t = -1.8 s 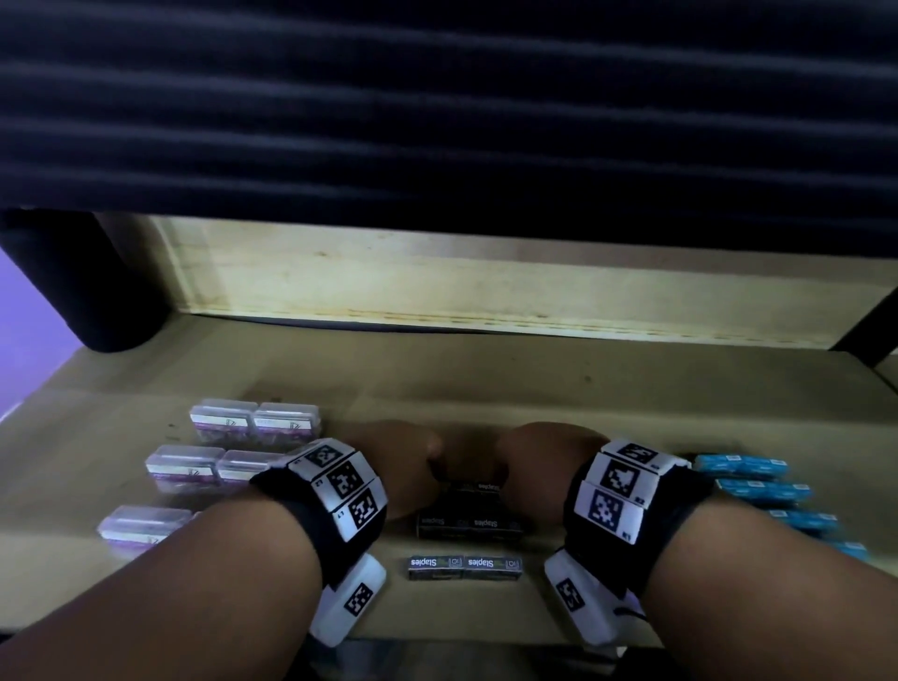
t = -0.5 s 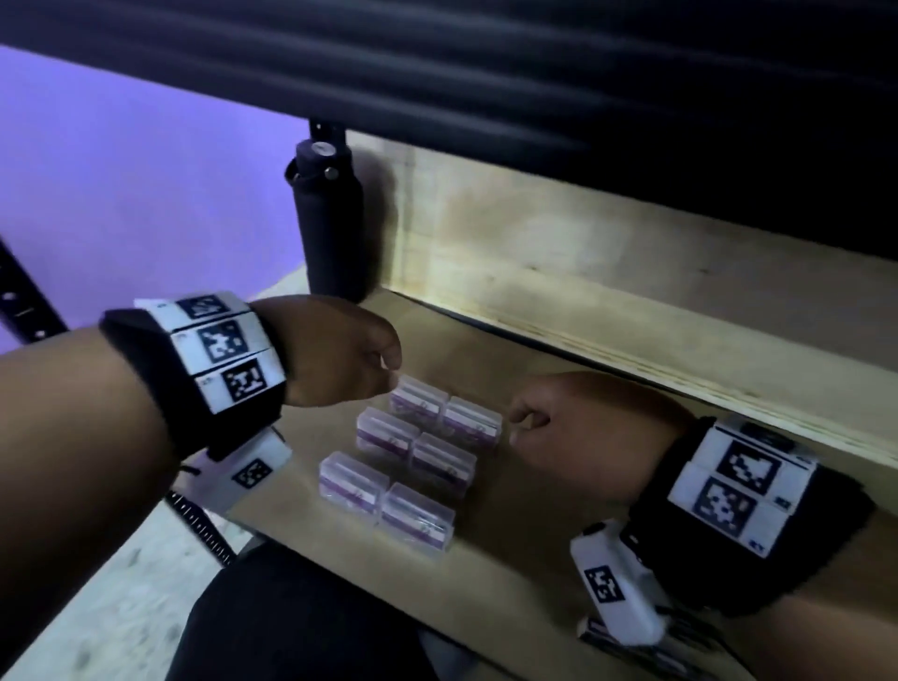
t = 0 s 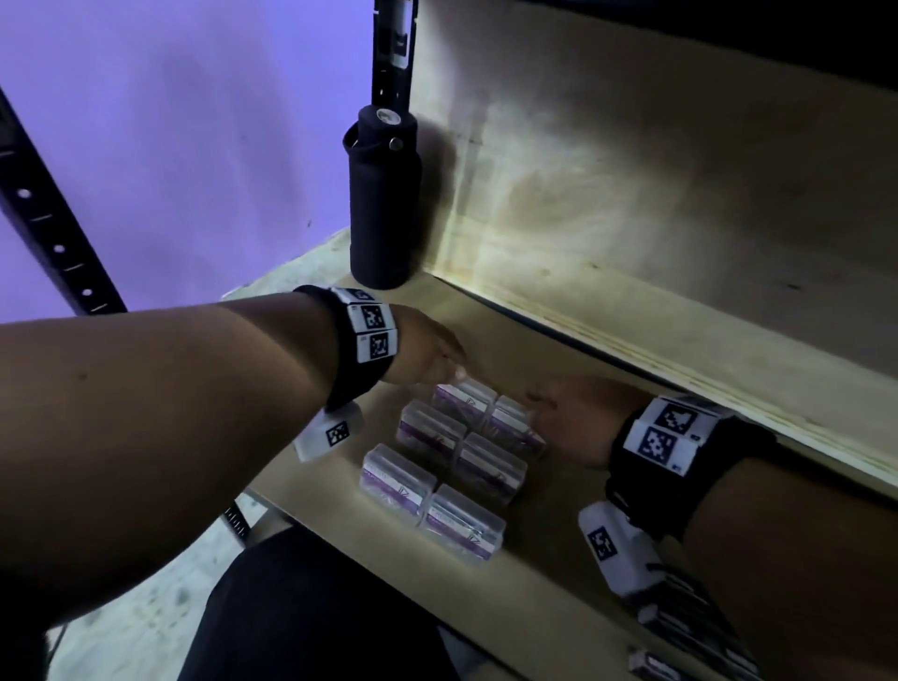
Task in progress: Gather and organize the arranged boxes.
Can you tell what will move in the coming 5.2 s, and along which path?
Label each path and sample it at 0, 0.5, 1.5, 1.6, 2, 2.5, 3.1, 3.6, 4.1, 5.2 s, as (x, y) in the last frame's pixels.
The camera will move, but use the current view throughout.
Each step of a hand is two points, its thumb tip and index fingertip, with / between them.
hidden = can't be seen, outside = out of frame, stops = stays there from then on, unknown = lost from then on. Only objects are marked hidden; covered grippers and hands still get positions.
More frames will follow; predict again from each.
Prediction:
clear plastic boxes with purple labels: (459, 456) (456, 457) (440, 481) (438, 483) (437, 483) (440, 487) (441, 477) (465, 421) (482, 419) (497, 427)
black staple boxes: (688, 628) (688, 628) (688, 628) (688, 628) (688, 628) (688, 628) (688, 628) (688, 628) (688, 628) (710, 648)
left hand: (466, 369)/(464, 357) (464, 376)/(470, 387) (428, 416)/(437, 422) (424, 424)/(434, 427) (401, 496)/(441, 434) (384, 507)/(452, 417) (388, 492)/(446, 430) (415, 441)/(442, 389) (438, 456)/(488, 342) (688, 573)/(658, 564)
right hand: (530, 409)/(528, 408) (520, 412)/(515, 412) (490, 456)/(495, 465) (485, 464)/(493, 475) (442, 554)/(456, 451) (449, 542)/(459, 439) (459, 537)/(478, 496) (478, 463)/(484, 441) (486, 450)/(505, 400) (764, 617)/(736, 618)

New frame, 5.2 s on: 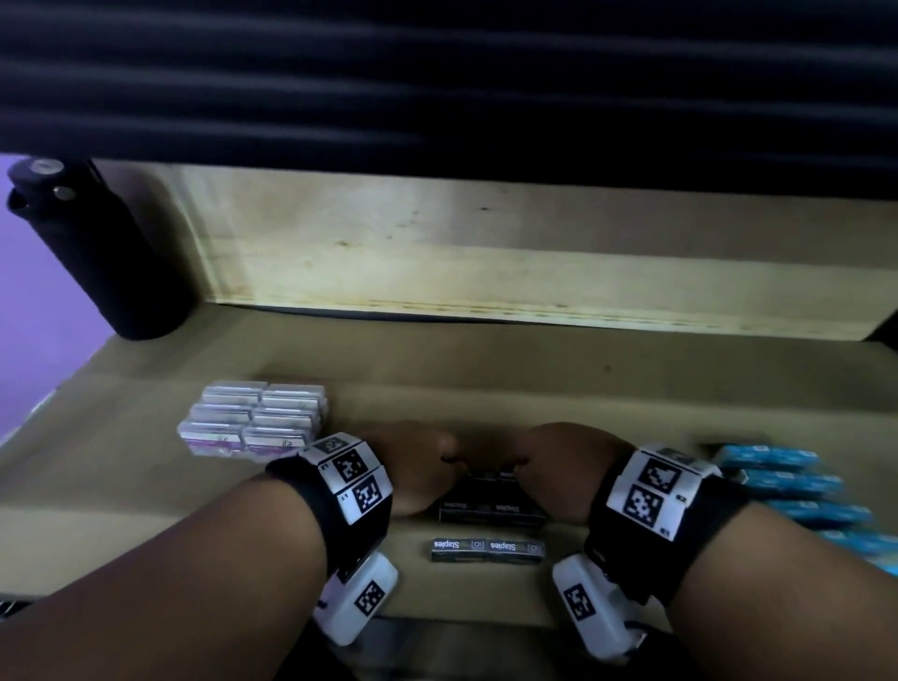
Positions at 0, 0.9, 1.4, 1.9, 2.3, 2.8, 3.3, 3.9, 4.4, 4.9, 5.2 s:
black staple boxes: (488, 511) (486, 535) (487, 538) (487, 538) (484, 537) (484, 539) (483, 535) (477, 532) (426, 492) (381, 451) (375, 446)
left hand: (466, 464)/(457, 468) (460, 501)/(459, 502) (462, 551)/(459, 521) (463, 541)/(459, 516) (461, 543)/(462, 516) (468, 538)/(465, 498) (469, 543)/(459, 507) (462, 539)/(457, 492) (385, 476)/(370, 466) (357, 449)/(348, 436) (349, 444)/(334, 427)
right hand: (524, 468)/(516, 479) (527, 514)/(515, 517) (517, 551)/(507, 516) (510, 554)/(502, 522) (514, 555)/(500, 523) (516, 558)/(498, 520) (510, 548)/(501, 510) (494, 545)/(487, 516) (441, 506)/(448, 494) (407, 442)/(406, 425) (390, 453)/(377, 428)

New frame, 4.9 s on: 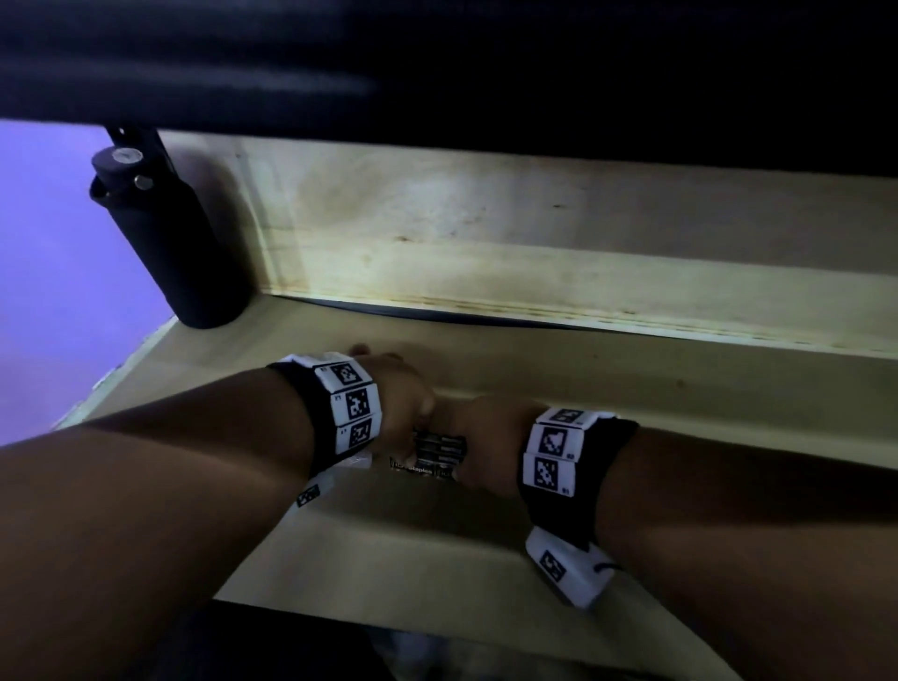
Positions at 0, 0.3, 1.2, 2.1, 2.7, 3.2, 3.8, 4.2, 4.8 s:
small purple and white boxes: (826, 584) (826, 584) (826, 584) (850, 619) (849, 633) (866, 648) (792, 626) (658, 580) (615, 572)
left hand: (412, 453)/(403, 439) (405, 448)/(389, 429) (627, 496)/(611, 464) (692, 528)/(718, 547) (720, 558)/(723, 561) (770, 609)/(730, 596) (719, 635)/(682, 585) (607, 590)/(594, 545) (566, 572)/(565, 528)
right hand: (462, 448)/(460, 431) (446, 460)/(431, 433) (727, 476)/(700, 447) (796, 553)/(773, 553) (825, 576)/(788, 572) (839, 646)/(789, 589) (794, 650)/(750, 588) (667, 596)/(648, 559) (620, 593)/(614, 567)

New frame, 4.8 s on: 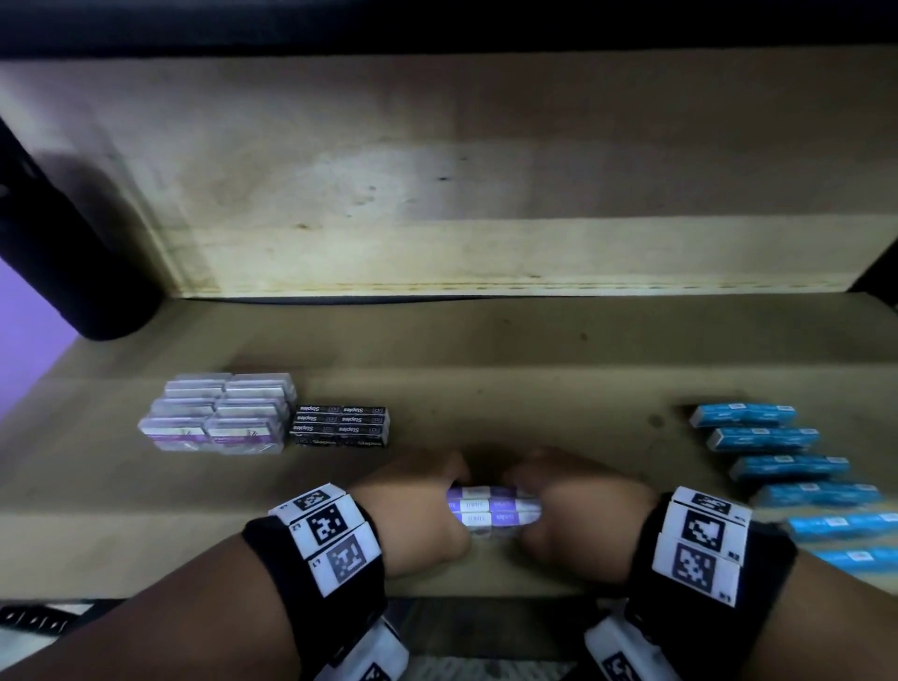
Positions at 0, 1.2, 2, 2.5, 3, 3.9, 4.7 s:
small purple and white boxes: (492, 508) (493, 506) (491, 507) (471, 459) (442, 423) (474, 422) (474, 422)
left hand: (465, 520)/(467, 481) (467, 521)/(471, 479) (463, 515)/(464, 480) (439, 460)/(433, 443) (417, 430)/(416, 419) (492, 409)/(487, 384) (690, 398)/(674, 404)
right hand: (512, 531)/(511, 509) (502, 520)/(491, 456) (513, 522)/(504, 486) (486, 474)/(497, 467) (460, 430)/(450, 410) (571, 407)/(554, 384) (779, 388)/(753, 382)

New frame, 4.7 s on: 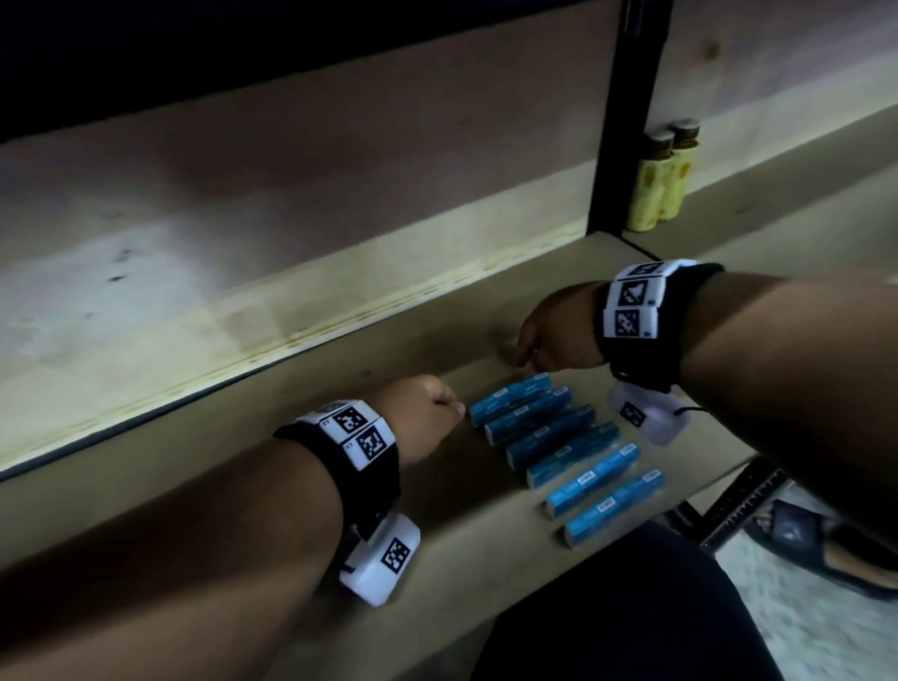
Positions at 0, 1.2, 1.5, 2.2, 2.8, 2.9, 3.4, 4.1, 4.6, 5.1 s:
small blue boxes: (561, 449) (574, 463) (581, 470) (595, 472) (573, 496) (554, 507) (422, 573) (261, 656) stops
left hand: (461, 401)/(452, 412) (502, 420)/(518, 420) (517, 433)/(532, 430) (607, 520)/(549, 477) (578, 559)/(527, 493) (555, 572)/(509, 504) (406, 649)/(380, 567) outside/(237, 623) outside/(237, 626) outside/(232, 630)
right hand: (528, 361)/(516, 359) (548, 388)/(533, 394) (570, 396)/(555, 406) (621, 481)/(588, 451) (614, 532)/(574, 475) (596, 548)/(553, 486) (456, 628)/(432, 556) outside/(262, 609) outside/(227, 625) outside/(227, 627)

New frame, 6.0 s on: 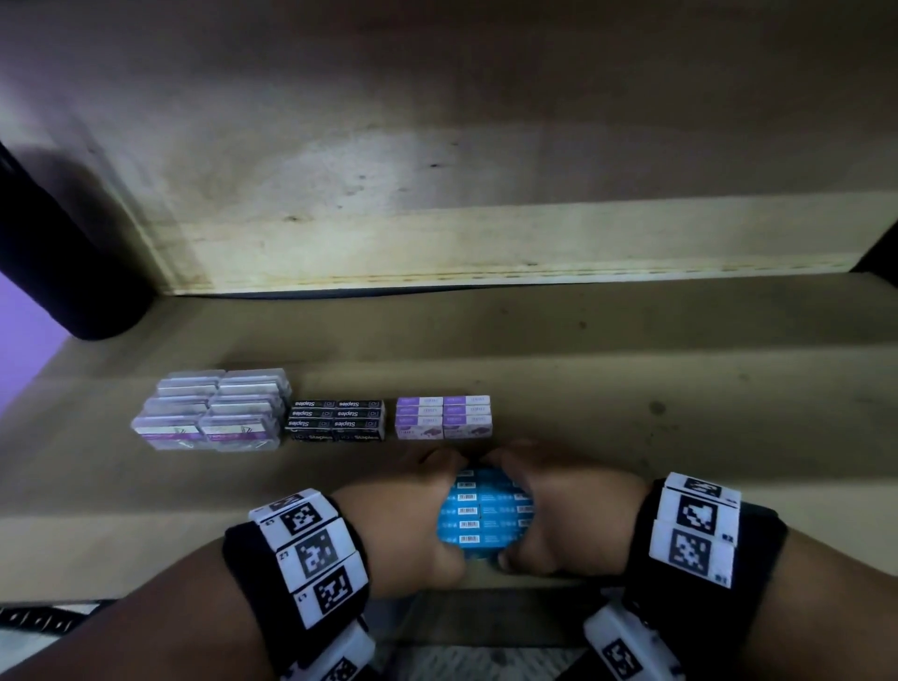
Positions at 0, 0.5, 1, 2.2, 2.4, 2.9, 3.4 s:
small blue boxes: (484, 511) (481, 510) (478, 510) (548, 488) (576, 462) (562, 418) (548, 406)
left hand: (464, 560)/(460, 484) (467, 547)/(470, 478) (455, 546)/(473, 476) (522, 528)/(502, 467) (557, 499)/(524, 452) (539, 442)/(528, 413) (524, 425)/(522, 390)
right hand: (497, 565)/(473, 469) (494, 563)/(468, 465) (493, 562)/(470, 462) (567, 542)/(547, 454) (598, 508)/(582, 457) (583, 446)/(560, 401) (570, 436)/(545, 388)

